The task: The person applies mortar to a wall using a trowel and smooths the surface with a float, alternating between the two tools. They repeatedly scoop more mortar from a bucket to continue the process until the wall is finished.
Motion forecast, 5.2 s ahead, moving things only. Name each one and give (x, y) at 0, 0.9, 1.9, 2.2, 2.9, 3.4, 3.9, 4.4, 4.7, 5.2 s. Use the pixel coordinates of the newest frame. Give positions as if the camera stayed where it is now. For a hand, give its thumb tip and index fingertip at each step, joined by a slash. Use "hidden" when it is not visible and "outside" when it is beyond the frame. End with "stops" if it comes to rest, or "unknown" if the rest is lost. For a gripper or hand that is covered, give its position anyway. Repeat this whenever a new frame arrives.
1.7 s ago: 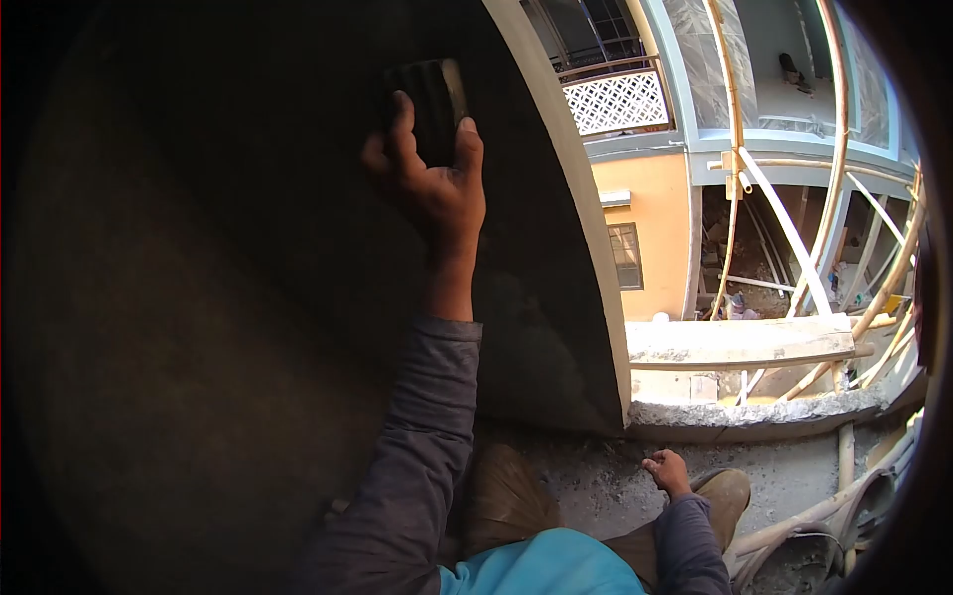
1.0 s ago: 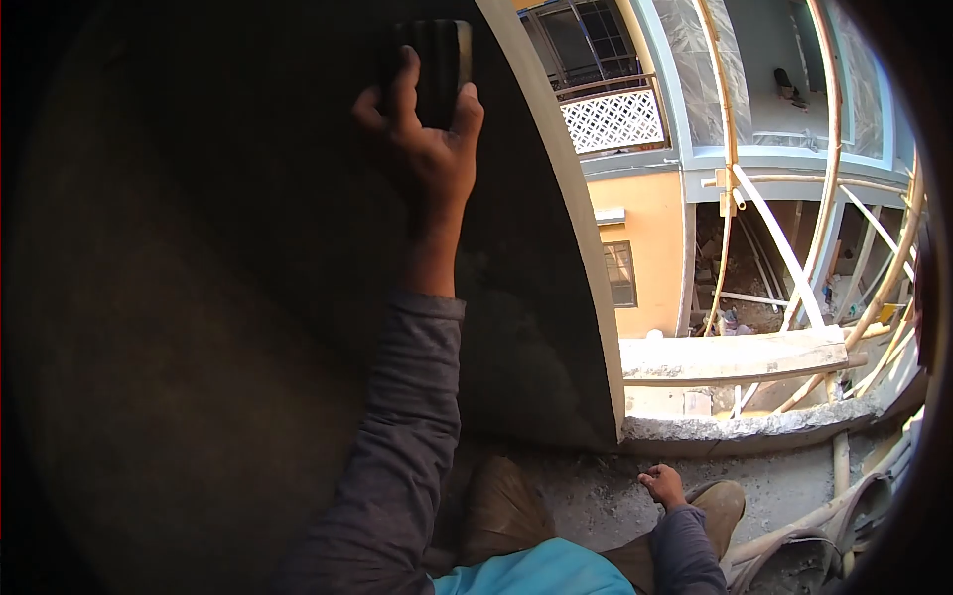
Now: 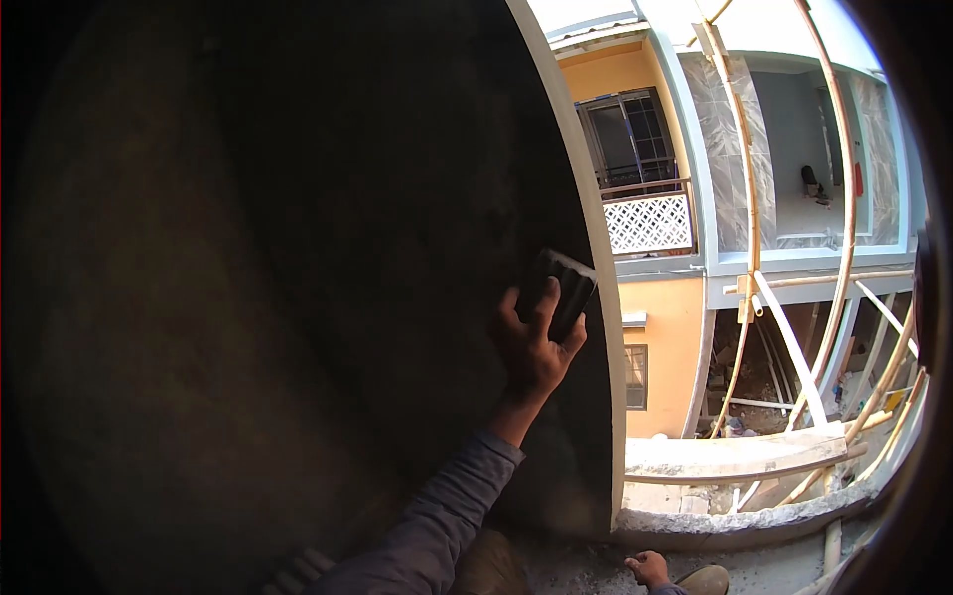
dark ridged sponge float: (555, 297) (560, 312) (496, 247) (553, 418) (571, 431) (565, 394) (528, 416) (542, 439) (577, 473) (603, 463)
left hand: (579, 313)/(549, 276) (585, 327)/(559, 293) (529, 247)/(474, 218) (576, 424)/(547, 409) (581, 442)/(560, 426) (591, 416)/(565, 399) (556, 435)/(528, 419) (569, 451)/(554, 437) (571, 479)/(572, 464) (601, 476)/(605, 463)

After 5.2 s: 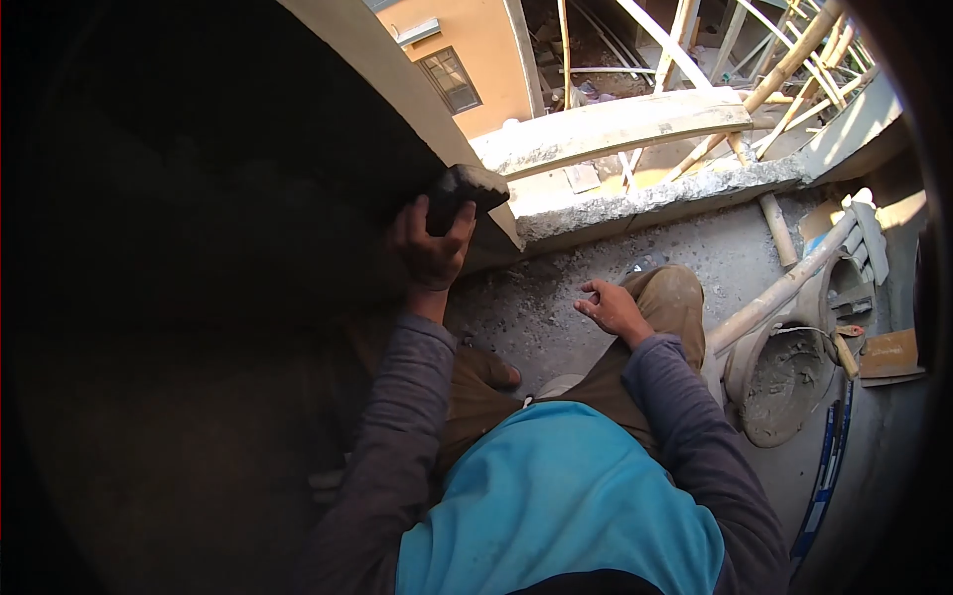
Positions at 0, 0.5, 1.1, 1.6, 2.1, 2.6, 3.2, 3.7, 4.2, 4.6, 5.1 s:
dark ridged sponge float: (459, 199) (364, 197) (389, 206) (381, 226) (381, 242) (284, 193) (311, 213) (353, 200) (172, 185) (347, 226) (367, 218)
left hand: (468, 215)/(461, 200) (410, 194)/(360, 201) (410, 211)/(371, 211) (403, 233)/(373, 232) (416, 242)/(395, 231) (339, 167)/(270, 184) (363, 195)/(304, 207) (391, 199)/(334, 202) (223, 148)/(144, 182) (387, 211)/(330, 216) (411, 210)/(351, 217)

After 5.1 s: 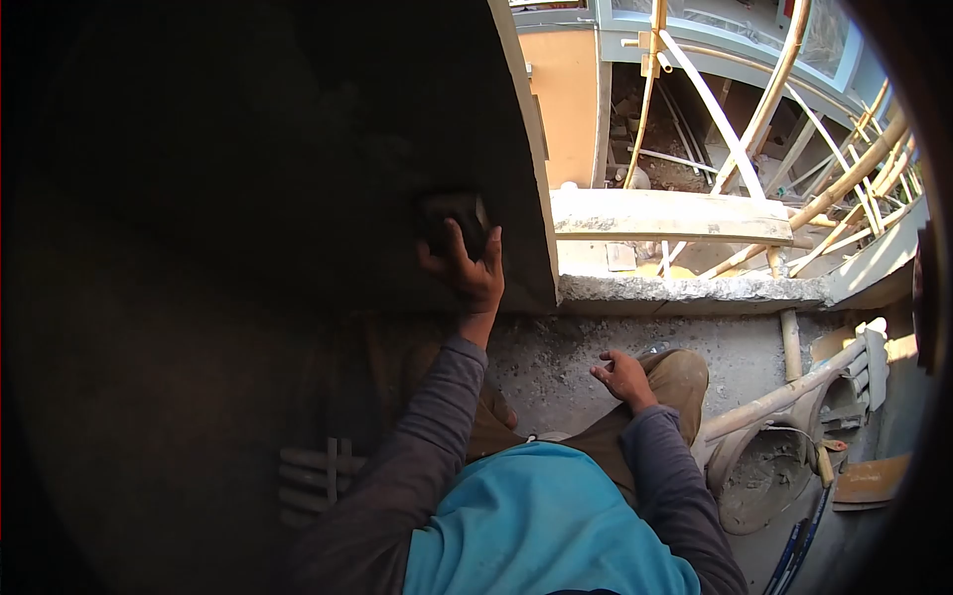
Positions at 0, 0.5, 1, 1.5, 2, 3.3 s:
dark ridged sponge float: (454, 226) (459, 260) (486, 313) (531, 353) (592, 360) hidden
left hand: (492, 233)/(443, 220) (492, 260)/(448, 245) (508, 320)/(486, 299) (500, 327)/(537, 318) (540, 310)/(572, 319) (213, 102)/(204, 104)
right hand: (594, 368)/(605, 354) (595, 368)/(605, 354) (598, 366)/(610, 353) (573, 347)/(543, 356) (629, 364)/(583, 360) (823, 432)/(832, 428)

